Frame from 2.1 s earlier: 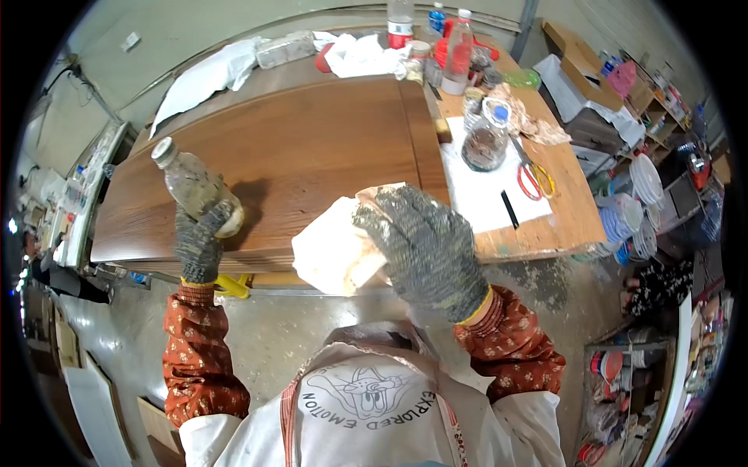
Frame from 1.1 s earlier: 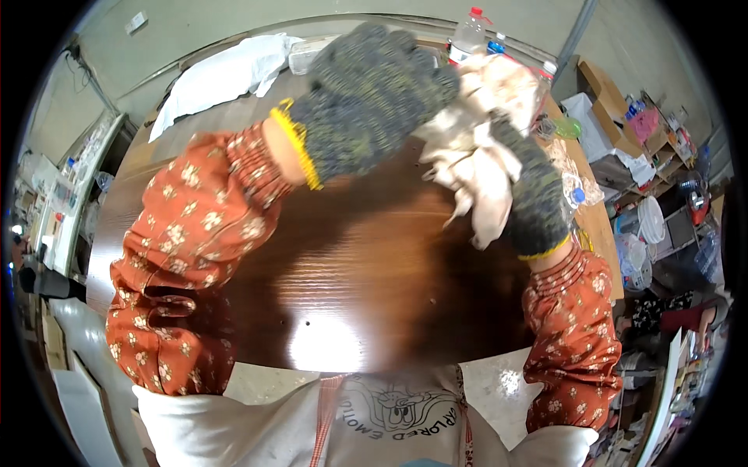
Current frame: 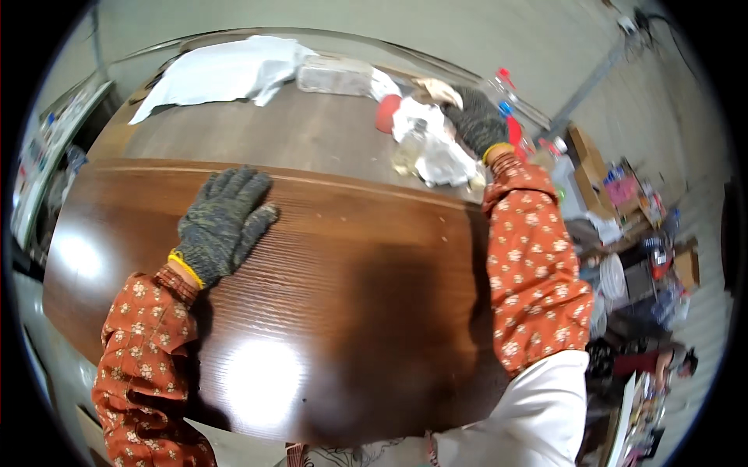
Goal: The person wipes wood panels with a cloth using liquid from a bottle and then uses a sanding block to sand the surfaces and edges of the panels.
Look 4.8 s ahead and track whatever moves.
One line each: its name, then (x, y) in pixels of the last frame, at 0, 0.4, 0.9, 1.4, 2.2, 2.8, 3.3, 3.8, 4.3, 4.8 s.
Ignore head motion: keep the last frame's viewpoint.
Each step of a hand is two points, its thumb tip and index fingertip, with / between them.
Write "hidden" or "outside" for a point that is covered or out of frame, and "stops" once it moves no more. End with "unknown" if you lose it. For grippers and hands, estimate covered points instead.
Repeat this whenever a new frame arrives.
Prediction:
stained cream wiping cloth: (439, 93) (375, 379) (419, 220) (391, 440) (421, 431) (500, 337) stops
glossy brown wood panel: (310, 286) (310, 286) (310, 286) (310, 286) (310, 286) (310, 286) (239, 324) (184, 448) outside outside
left hand: (267, 217)/(262, 181) (298, 259)/(300, 221) (320, 262)/(328, 220) (332, 268)/(327, 230) (334, 274)/(337, 246) (344, 458)/(327, 443) (333, 434)/(341, 421) outside unknown
right hand: (446, 105)/(451, 92) (399, 406)/(396, 373) (414, 234)/(424, 202) outside/(414, 443) (454, 442)/(443, 431) (449, 228)/(453, 184) (422, 249)/(425, 213) outside outside outside

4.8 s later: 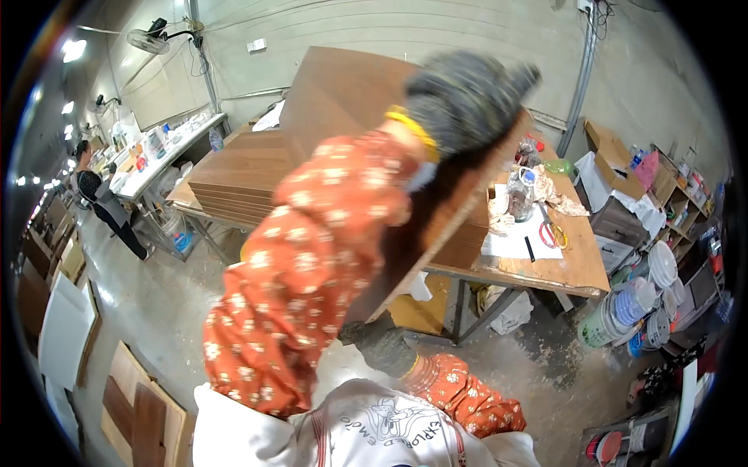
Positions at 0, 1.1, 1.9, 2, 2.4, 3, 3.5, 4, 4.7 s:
stained cream wiping cloth: (499, 210) (499, 210) (499, 210) (499, 210) (499, 210) (514, 185) (405, 169) (364, 139) (343, 161)
glossy brown wood panel: (368, 128) (373, 227) (340, 235) (337, 240) (338, 233) (344, 234) (341, 228) (345, 213) (340, 217)
left hand: (500, 93)/(519, 74) (288, 191)/(291, 184) (240, 325)/(250, 316) (236, 334)/(246, 325) (273, 324)/(279, 313) (300, 331)/(304, 321) (305, 322)/(305, 312) (330, 305)/(331, 300) (338, 318)/(344, 302)
right hand: (339, 331)/(339, 307) (391, 365)/(374, 350) (447, 287)/(445, 269) (445, 286)/(444, 269) (520, 216)/(520, 207) (524, 187)/(529, 186) (438, 187)/(433, 170) (374, 148)/(373, 143) (347, 170)/(356, 164)

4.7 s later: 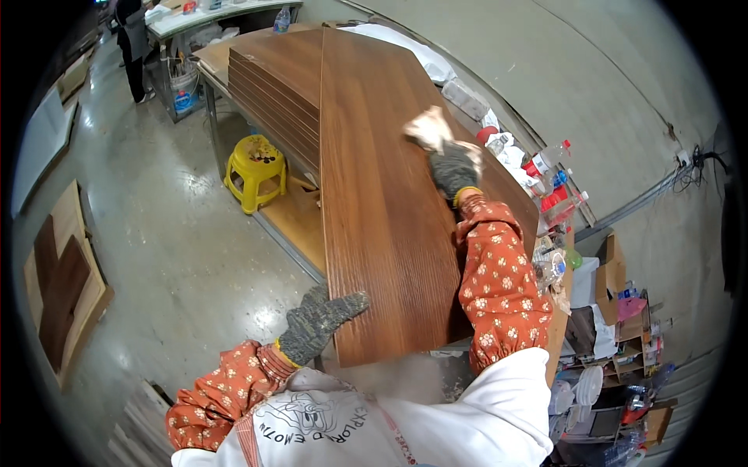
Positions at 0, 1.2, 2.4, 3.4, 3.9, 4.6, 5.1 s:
stained cream wiping cloth: (435, 134) (419, 155) (372, 127) (368, 125) (361, 127) stops
thin black scraper blade: hidden (520, 317) (517, 311) (542, 279) (456, 167) stops
left hand: (344, 307)/(360, 293) (417, 175)/(412, 147) (372, 145)/(372, 121) (370, 140)/(363, 113) (367, 144)/(357, 114) (369, 146)/(357, 117) (368, 142)/(351, 115)
right hand: (431, 146)/(439, 143) (520, 329)/(522, 324) (514, 318)/(518, 306) (539, 292)/(545, 275) (470, 186)/(466, 175) (472, 192)/(467, 175) (469, 187)/(463, 172)

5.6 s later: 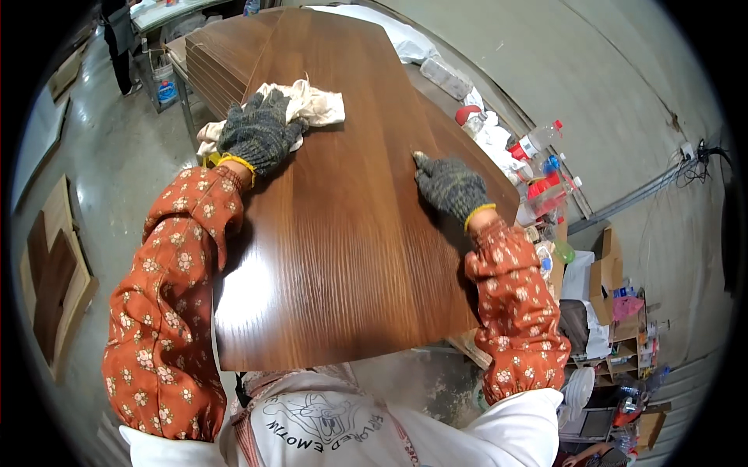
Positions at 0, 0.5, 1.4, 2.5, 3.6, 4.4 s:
stained cream wiping cloth: (294, 109) (295, 100) (299, 90) (353, 81) (204, 131) (319, 167)
glossy brown wood panel: (339, 175) (339, 175) (339, 175) (321, 189) (276, 157) (363, 154)
thin black scraper blade: (415, 159) (417, 147) (357, 152) (500, 308) (492, 299) hidden
left hand: (298, 122)/(282, 92) (303, 108)/(286, 89) (305, 91)/(293, 95) (344, 101)/(372, 97) (196, 159)/(192, 140) (310, 231)/(325, 152)
right hand: (420, 171)/(420, 157) (423, 157)/(423, 146) (363, 176)/(364, 154) (478, 327)/(501, 312) (490, 311)/(503, 296) (508, 218)/(512, 212)

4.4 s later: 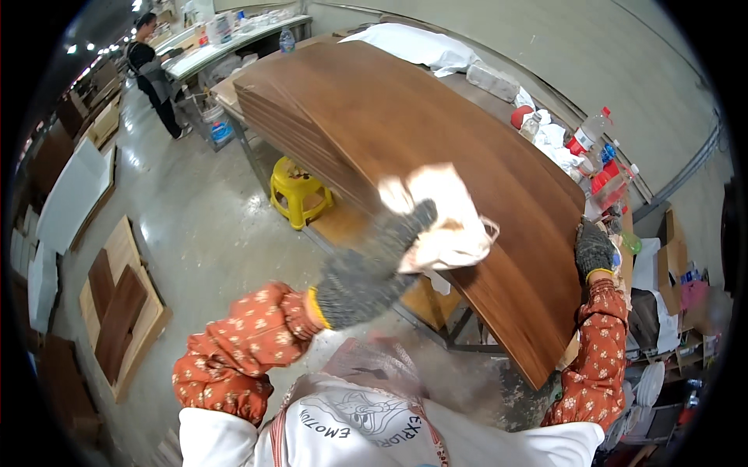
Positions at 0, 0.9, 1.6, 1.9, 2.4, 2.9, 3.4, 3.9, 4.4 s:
stained cream wiping cloth: (442, 219) (401, 62) (403, 73) (431, 132) (371, 66) (396, 80) (389, 76) (336, 78) (353, 81)
glossy brown wood panel: (438, 175) (419, 223) (419, 206) (417, 214) (441, 217) (406, 190) stops
thin black scraper blade: hidden hidden hidden hidden hidden (556, 319) (563, 268) (564, 193) (462, 99)
left hand: (440, 276)/(445, 206) (402, 73)/(401, 58) (401, 85)/(417, 74) (409, 149)/(443, 134) (361, 74)/(367, 60) (386, 92)/(391, 74) (387, 85)/(386, 70) (332, 87)/(329, 75) (352, 94)/(351, 80)
right hand: (582, 226)/(584, 219) (575, 329)/(589, 319) (584, 314)/(599, 315) (589, 320)/(602, 328) (596, 302)/(606, 305) (559, 332)/(562, 326) (566, 337)/(569, 329) (573, 205)/(573, 189) (464, 102)/(464, 100)

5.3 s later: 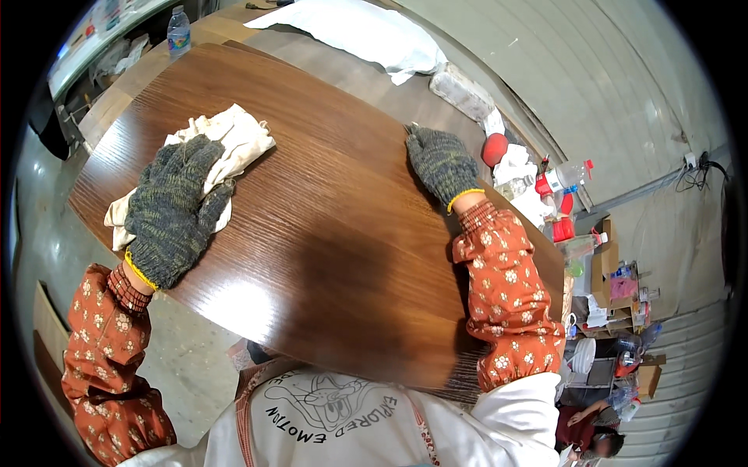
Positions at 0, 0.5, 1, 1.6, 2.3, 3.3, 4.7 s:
stained cream wiping cloth: (222, 152) (220, 150) (215, 151) (202, 130) (182, 129) (155, 111) (364, 243)
thin black scraper blade: (408, 130) (362, 156) (339, 138) (360, 263) (313, 243) (262, 223) (475, 178)
left hand: (219, 191)/(215, 149) (217, 189)/(213, 148) (209, 191)/(210, 149) (194, 149)/(189, 116) (182, 151)/(176, 119) (148, 156)/(147, 122) (328, 236)/(355, 212)
right hand: (412, 134)/(416, 137) (366, 171)/(367, 152) (343, 156)/(348, 140) (385, 289)/(371, 257) (333, 264)/(331, 246) (279, 242)/(276, 225) (475, 195)/(475, 176)

